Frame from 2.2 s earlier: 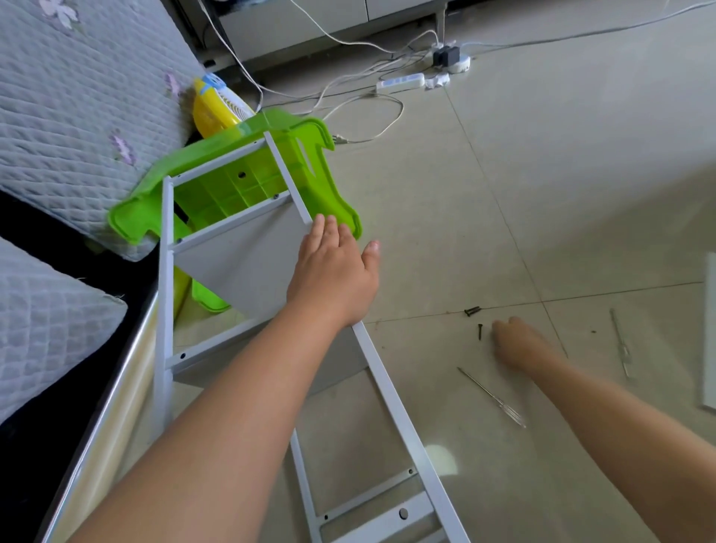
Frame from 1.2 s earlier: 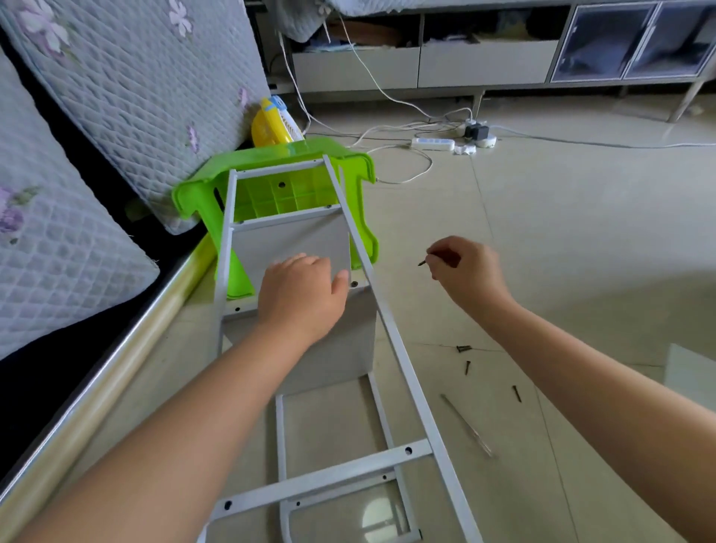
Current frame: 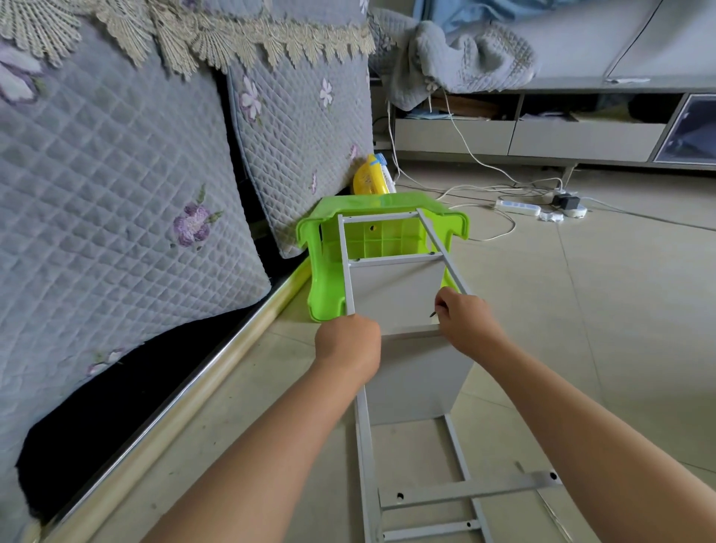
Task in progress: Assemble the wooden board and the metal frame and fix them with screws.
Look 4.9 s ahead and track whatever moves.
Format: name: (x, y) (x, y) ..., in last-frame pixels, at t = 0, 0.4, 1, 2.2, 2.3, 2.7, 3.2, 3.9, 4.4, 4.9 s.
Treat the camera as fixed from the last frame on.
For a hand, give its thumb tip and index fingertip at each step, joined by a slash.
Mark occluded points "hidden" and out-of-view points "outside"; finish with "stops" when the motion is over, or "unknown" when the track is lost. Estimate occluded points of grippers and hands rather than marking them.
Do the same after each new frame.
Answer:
white metal rack frame with shelves: (408, 364) (409, 366) (407, 365) (406, 366) (407, 366) (406, 365) (404, 365) (412, 367) (429, 387) (424, 386)
black screw: (433, 313) (410, 313) (406, 321) (372, 331) stops
left hand: (349, 336)/(356, 330) (347, 335)/(355, 332) (360, 329)/(353, 300) (350, 333)/(349, 309) (349, 332)/(350, 310) (349, 330)/(349, 309) (349, 330)/(358, 306) (351, 332)/(351, 310) (497, 340)/(483, 303) (495, 335)/(483, 301)
right hand: (446, 299)/(440, 301) (421, 301)/(415, 304) (412, 308)/(403, 307) (377, 319)/(373, 324) (372, 319)/(369, 323) (370, 318)/(370, 323) (367, 313)/(390, 336) (380, 321)/(373, 311) (565, 382)/(559, 385) (546, 499)/(551, 510)

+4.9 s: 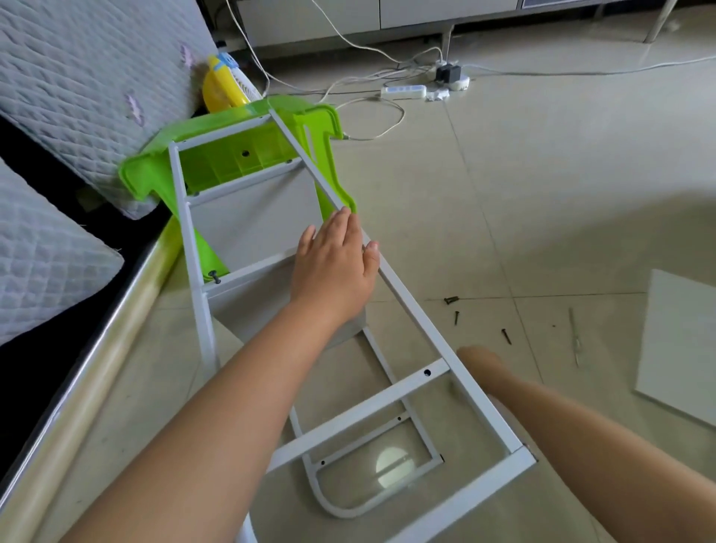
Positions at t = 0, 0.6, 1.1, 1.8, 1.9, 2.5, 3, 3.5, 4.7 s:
white metal rack frame with shelves: (308, 319) (296, 306) (290, 302) (287, 304) (288, 304) (289, 305) (291, 303) (291, 304) (289, 309)
clear-handled screwdriver: hidden (304, 168) hidden outside outside outside outside outside outside
left hand: (367, 239)/(351, 204) (286, 263)/(276, 214) (214, 282)/(204, 265) (219, 303)/(201, 259) (218, 302)/(200, 258) (217, 303)/(202, 259) (216, 304)/(201, 263) stops
right hand: (460, 370)/(464, 377) (394, 148)/(387, 152) (260, 175)/(255, 188) (156, 183)/(182, 191) (161, 182)/(186, 190) (150, 189)/(185, 197) (148, 195)/(161, 197) (148, 195)/(160, 205) (152, 201)/(176, 207)

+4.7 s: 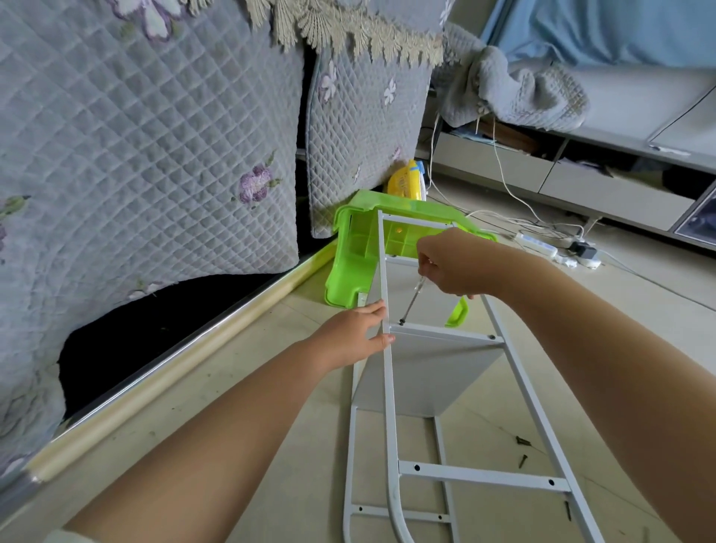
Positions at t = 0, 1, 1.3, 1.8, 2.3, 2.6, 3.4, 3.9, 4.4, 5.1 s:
clear-handled screwdriver: (417, 291) (421, 294) (425, 293) (421, 290) (416, 294) (420, 299) (412, 306) (416, 308) (412, 301) (474, 247)
left hand: (392, 334)/(387, 302) (393, 334)/(388, 301) (394, 334)/(389, 301) (393, 334)/(389, 301) (391, 333)/(388, 299) (393, 333)/(388, 301) (393, 338)/(387, 301) (395, 336)/(388, 299) (395, 338)/(388, 302) (401, 308)/(393, 282)
right hand: (423, 262)/(428, 270) (425, 275)/(426, 275) (415, 263)/(448, 277) (432, 262)/(420, 263) (432, 258)/(429, 266) (428, 276)/(428, 272) (410, 283)/(421, 285) (425, 285)/(441, 289) (415, 270)/(432, 283) (493, 234)/(498, 251)

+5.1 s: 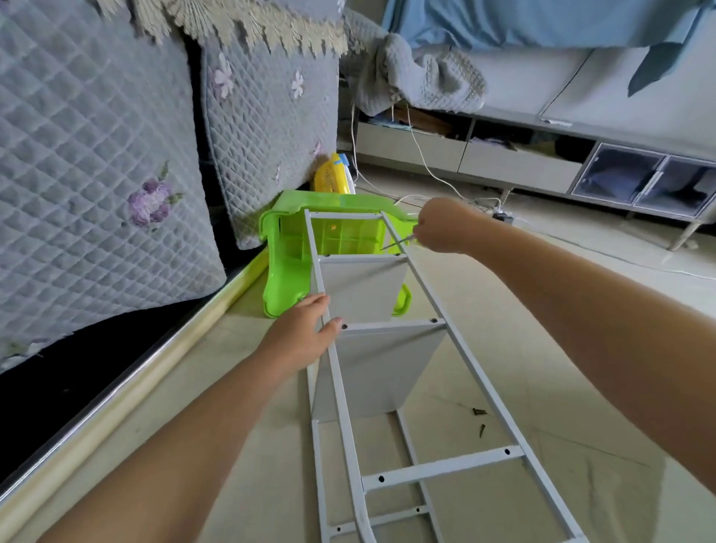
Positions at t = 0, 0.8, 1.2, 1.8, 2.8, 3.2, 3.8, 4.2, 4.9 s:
white metal rack frame with shelves: (386, 362) (376, 342) (375, 339) (377, 333) stops
clear-handled screwdriver: (403, 240) (423, 236) (397, 220) (347, 225) (344, 227) (342, 224) (343, 227) (344, 227) (334, 224)
left hand: (340, 314)/(329, 288) (314, 258)/(321, 261) (318, 253)/(325, 259) (320, 265)/(322, 259) (319, 263)/(322, 253) stops
right hand: (418, 224)/(426, 240) (426, 226)/(423, 227) (390, 216)/(391, 214) (345, 209)/(346, 211) (342, 211)/(344, 214) (339, 212)/(342, 214) (339, 210)/(343, 214) (341, 214)/(342, 218) (321, 196)/(336, 203)

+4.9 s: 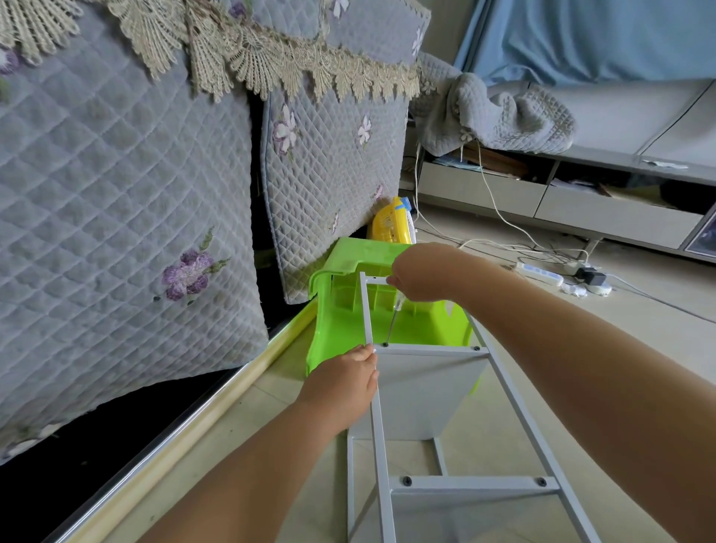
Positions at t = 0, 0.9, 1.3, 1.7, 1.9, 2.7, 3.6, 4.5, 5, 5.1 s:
white metal rack frame with shelves: (450, 459) (453, 460) (455, 460) (453, 461) (453, 463) (429, 453) (433, 453) (443, 458) stops
clear-handled screwdriver: (397, 307) (400, 312) (416, 312) (397, 315) (400, 310) (519, 326) (503, 318) (488, 315) stops
left hand: (377, 356)/(383, 333) (378, 358)/(384, 334) (377, 358)/(383, 333) (377, 359)/(383, 335) (377, 358)/(383, 335) (432, 364)/(415, 327) stops
right hand: (385, 273)/(402, 279) (402, 293)/(405, 291) (417, 281)/(430, 288) (386, 286)/(394, 287) (411, 276)/(413, 286) (535, 313)/(516, 307) (512, 302)/(494, 301) (494, 293)/(487, 295) (487, 291)/(484, 291) (488, 292)/(484, 293)

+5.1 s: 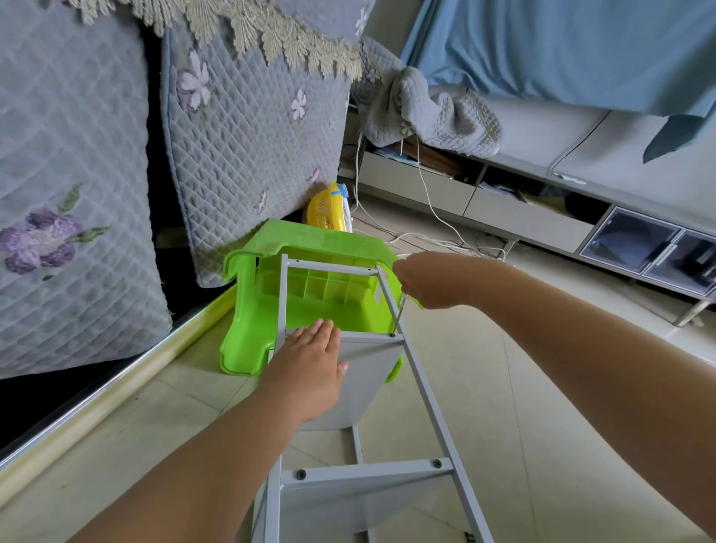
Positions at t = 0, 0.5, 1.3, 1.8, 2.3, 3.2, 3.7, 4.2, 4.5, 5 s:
white metal rack frame with shelves: (358, 448) (351, 448) (353, 453) (359, 470) (351, 469) (279, 428) (308, 500) stops
clear-handled screwdriver: (402, 305) (410, 307) (404, 308) (416, 307) (563, 486) outside outside stops
left hand: (344, 351)/(337, 312) (344, 351)/(338, 311) (344, 353)/(338, 313) (345, 353)/(339, 316) (402, 386)/(400, 348) outside outside outside outside outside
right hand: (406, 279)/(403, 281) (419, 286)/(420, 287) (400, 276)/(409, 282) (440, 284)/(443, 294) (610, 516)/(579, 488) outside outside outside outside outside

